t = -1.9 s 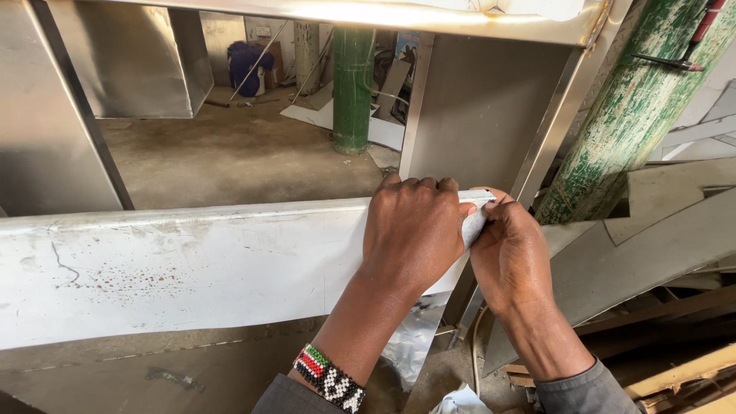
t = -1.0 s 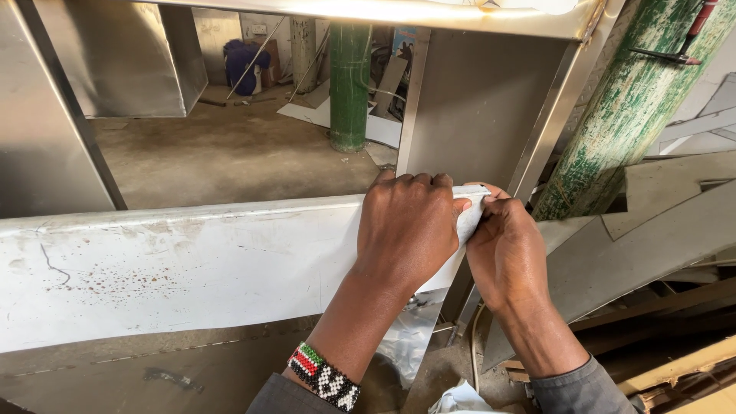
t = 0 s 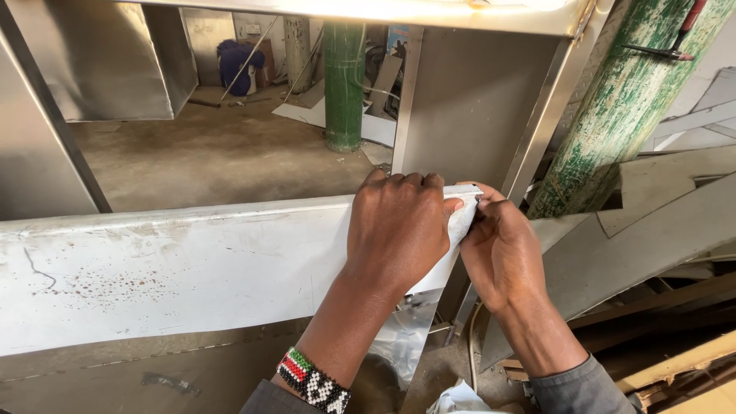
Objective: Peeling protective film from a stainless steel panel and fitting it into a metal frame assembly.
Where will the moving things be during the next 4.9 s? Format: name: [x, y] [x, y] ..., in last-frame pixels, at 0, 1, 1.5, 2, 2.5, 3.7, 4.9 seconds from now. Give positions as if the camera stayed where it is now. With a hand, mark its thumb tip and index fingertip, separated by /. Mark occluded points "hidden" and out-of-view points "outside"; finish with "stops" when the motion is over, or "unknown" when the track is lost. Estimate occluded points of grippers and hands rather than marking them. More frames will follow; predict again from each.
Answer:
left hand: [451, 201]/[431, 186] [455, 202]/[435, 186] [459, 202]/[430, 210] [462, 205]/[431, 217] [463, 208]/[432, 218] stops
right hand: [478, 206]/[461, 185] [489, 197]/[484, 184] [495, 206]/[480, 183] [497, 208]/[493, 199] [502, 209]/[486, 190] [503, 213]/[482, 196] [505, 202]/[481, 190]

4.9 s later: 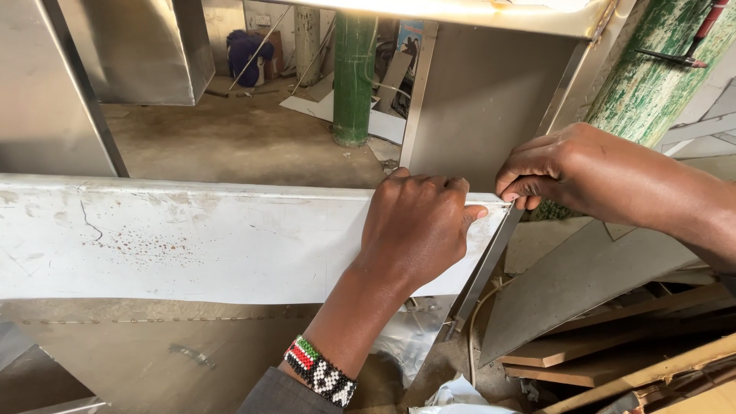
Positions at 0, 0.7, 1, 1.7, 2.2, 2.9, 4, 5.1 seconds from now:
right hand: [520, 200]/[497, 187] [524, 201]/[495, 187] [533, 205]/[497, 185] [523, 173]/[519, 177] [515, 200]/[498, 197] [514, 197]/[485, 180] [514, 218]/[501, 184] [500, 215]/[514, 222]

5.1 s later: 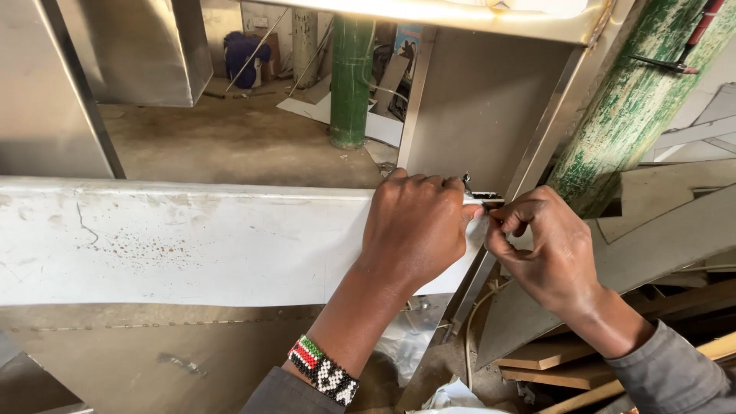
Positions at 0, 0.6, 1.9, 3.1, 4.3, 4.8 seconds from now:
stainless steel panel with white protective film: [236, 277] [237, 278] [242, 277] [269, 270] [270, 266] [266, 271]
left hand: [475, 206]/[446, 216] [467, 206]/[445, 196] [459, 204]/[440, 186] [474, 205]/[449, 190] stops
right hand: [497, 220]/[511, 228] [492, 201]/[492, 202] [493, 204]/[491, 204] [500, 207]/[494, 207] [491, 210]/[493, 207] [487, 210]/[489, 209]

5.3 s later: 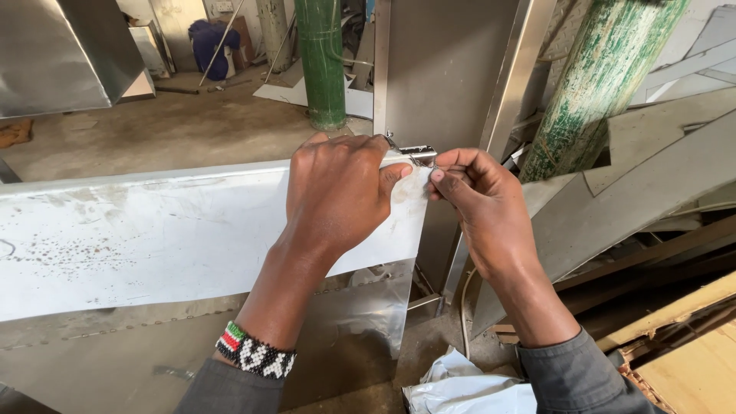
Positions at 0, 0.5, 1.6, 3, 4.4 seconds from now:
left hand: [405, 167]/[381, 149] [392, 162]/[372, 142] [395, 162]/[375, 147] [368, 177]/[368, 145] [376, 182]/[371, 141]
right hand: [435, 177]/[435, 165] [428, 161]/[430, 163] [419, 167]/[421, 150] [436, 178]/[425, 162] [417, 218]/[415, 219]

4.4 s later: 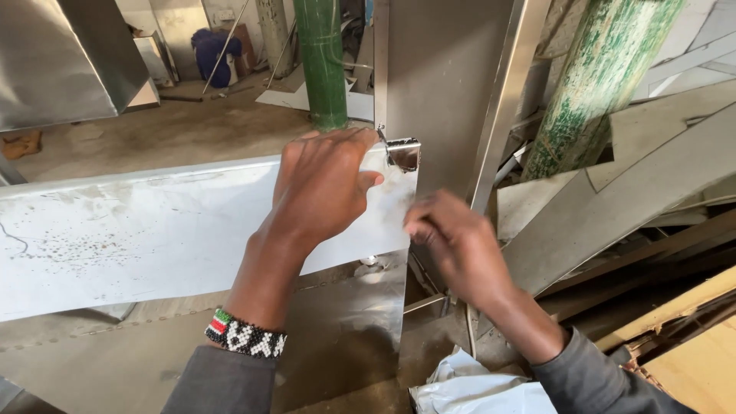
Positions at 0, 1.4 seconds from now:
left hand: [374, 177]/[368, 136] [390, 183]/[378, 144]
right hand: [415, 211]/[413, 213] [435, 156]/[431, 158]

